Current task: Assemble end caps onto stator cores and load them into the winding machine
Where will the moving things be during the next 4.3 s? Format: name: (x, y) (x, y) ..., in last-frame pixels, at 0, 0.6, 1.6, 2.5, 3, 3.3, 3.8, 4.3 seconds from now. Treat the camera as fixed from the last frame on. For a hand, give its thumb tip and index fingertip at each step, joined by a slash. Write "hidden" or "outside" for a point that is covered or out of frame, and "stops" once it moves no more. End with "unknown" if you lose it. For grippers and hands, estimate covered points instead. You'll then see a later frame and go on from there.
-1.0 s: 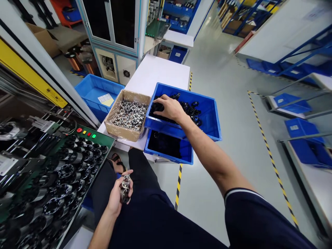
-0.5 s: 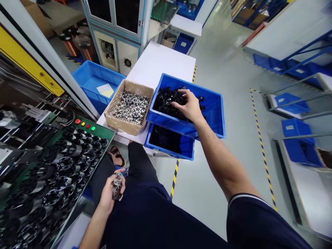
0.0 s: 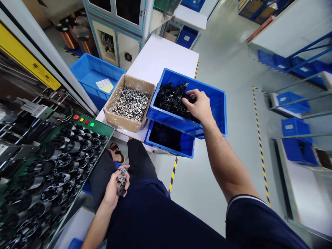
pair of steel stator cores: (122, 181) (121, 180) (120, 180) (107, 175) (111, 173) (113, 172) (116, 171) (117, 170)
black pronged plastic end caps: (191, 100) (189, 105) (133, 178) (125, 180) (126, 181) (127, 184) (131, 174) (136, 173)
left hand: (121, 169)/(128, 167) (122, 166)/(127, 166) (117, 175)/(128, 158) (90, 165)/(110, 160) unknown
right hand: (183, 100)/(184, 96) (177, 111)/(181, 102) (125, 192)/(118, 175) (122, 196)/(119, 176) (126, 195)/(122, 177) (129, 197)/(122, 177) (129, 180)/(129, 170) (122, 181)/(125, 166)

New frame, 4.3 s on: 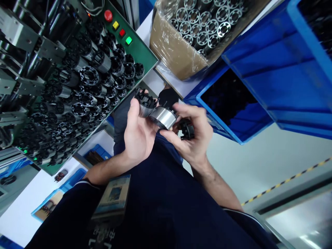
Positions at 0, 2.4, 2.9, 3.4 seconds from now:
pair of steel stator cores: (156, 113) (190, 116) stops
left hand: (134, 90)/(155, 92) (202, 99)/(197, 101) (202, 100)/(199, 101) (202, 100)/(200, 105)
right hand: (157, 130)/(170, 112) (241, 79)/(242, 80) (232, 84)/(237, 83) (228, 67)/(227, 67)

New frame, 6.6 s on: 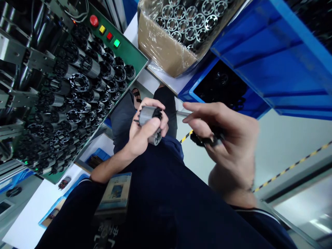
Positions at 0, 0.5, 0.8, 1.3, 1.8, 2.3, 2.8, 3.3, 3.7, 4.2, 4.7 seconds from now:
pair of steel stator cores: (150, 123) (142, 115) (147, 115) (147, 116) (121, 124) (72, 101) (73, 99) hidden hidden hidden hidden
black plastic ring end caps: (207, 137) (161, 124) (162, 127) (157, 128) (115, 128) (71, 99) (72, 97) hidden hidden hidden hidden
left hand: (160, 119)/(160, 111) (144, 96)/(152, 98) (151, 100)/(155, 100) (131, 96)/(154, 104) (136, 135)/(126, 115) (83, 99)/(68, 93) (92, 105)/(67, 88) (86, 59)/outside (190, 31)/(197, 6) (199, 28)/(196, 19) outside/(184, 34)
right hand: (184, 124)/(180, 111) (160, 139)/(161, 127) (159, 140)/(164, 125) (161, 145)/(159, 127) unknown

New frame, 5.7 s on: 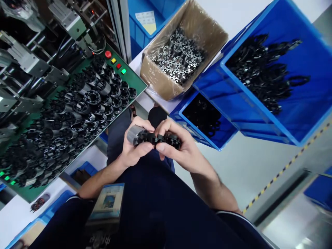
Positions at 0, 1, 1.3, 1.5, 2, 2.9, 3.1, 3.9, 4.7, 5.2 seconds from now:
pair of steel stator cores: (135, 136) (149, 141) (149, 142) (150, 142) (148, 142) (149, 138) (149, 140) (147, 130) (147, 131) (156, 142)
black pronged plastic end caps: (166, 140) (168, 143) (165, 146) (166, 146) (174, 147) (166, 137) (170, 138) (154, 140) (154, 142) (163, 141)
left hand: (151, 149)/(149, 132) (149, 133)/(163, 123) (151, 139)/(164, 127) (152, 142)/(164, 128) (156, 141)/(166, 129) (151, 120)/(155, 121) (153, 123)/(152, 125) (139, 107)/(150, 115) (139, 106)/(151, 116) (150, 122)/(152, 122)
right hand: (153, 153)/(161, 141) (160, 138)/(156, 134) (159, 143)/(156, 137) (158, 143)/(157, 138) (155, 141)/(157, 136) (153, 138)/(153, 129) (154, 139)/(159, 129) (159, 139)/(155, 135) (154, 153)/(152, 140) (159, 158)/(166, 142)

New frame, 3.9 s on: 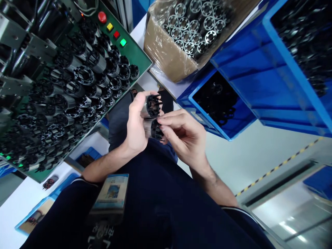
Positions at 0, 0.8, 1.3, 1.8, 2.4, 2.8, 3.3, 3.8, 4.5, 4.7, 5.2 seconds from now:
pair of steel stator cores: (149, 117) (149, 118) (160, 132) (156, 134) (144, 125) (153, 122) (155, 126) (155, 147) (136, 169) (115, 167) (89, 170)
black pronged plastic end caps: (158, 129) (157, 131) (168, 131) hidden hidden hidden hidden hidden hidden hidden hidden
black plastic ring end caps: hidden hidden hidden hidden (219, 103) (220, 103) (189, 129) (194, 144) (156, 169) (137, 165) (114, 171)
left hand: (139, 85)/(154, 97) (140, 84)/(154, 99) (154, 106)/(156, 107) (152, 112)/(165, 124) (137, 110)/(151, 115) (155, 104)/(158, 115) (179, 132)/(171, 117) (189, 159)/(169, 140) (128, 158)/(149, 148) (122, 174)/(133, 144) (108, 184)/(103, 158)
right hand: (164, 127)/(159, 122) (157, 143)/(155, 128) (163, 150)/(173, 132) (170, 133)/(168, 128) (213, 106)/(218, 98) (210, 105)/(216, 104) (175, 143)/(182, 127) (174, 144)/(183, 139) (145, 160)/(138, 167) (125, 155)/(117, 160) (91, 190)/(122, 165)

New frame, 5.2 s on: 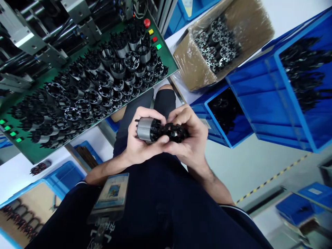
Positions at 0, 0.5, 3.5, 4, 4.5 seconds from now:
pair of steel stator cores: (147, 129) (168, 124) (80, 75) (77, 79) hidden
black plastic ring end caps: (174, 132) (198, 127) (80, 73) (76, 76) hidden
left hand: (172, 140)/(159, 122) (199, 138)/(179, 112) (93, 84)/(82, 68) (80, 73)/(66, 58) unknown
right hand: (155, 143)/(172, 133) (188, 125)/(195, 116) unknown

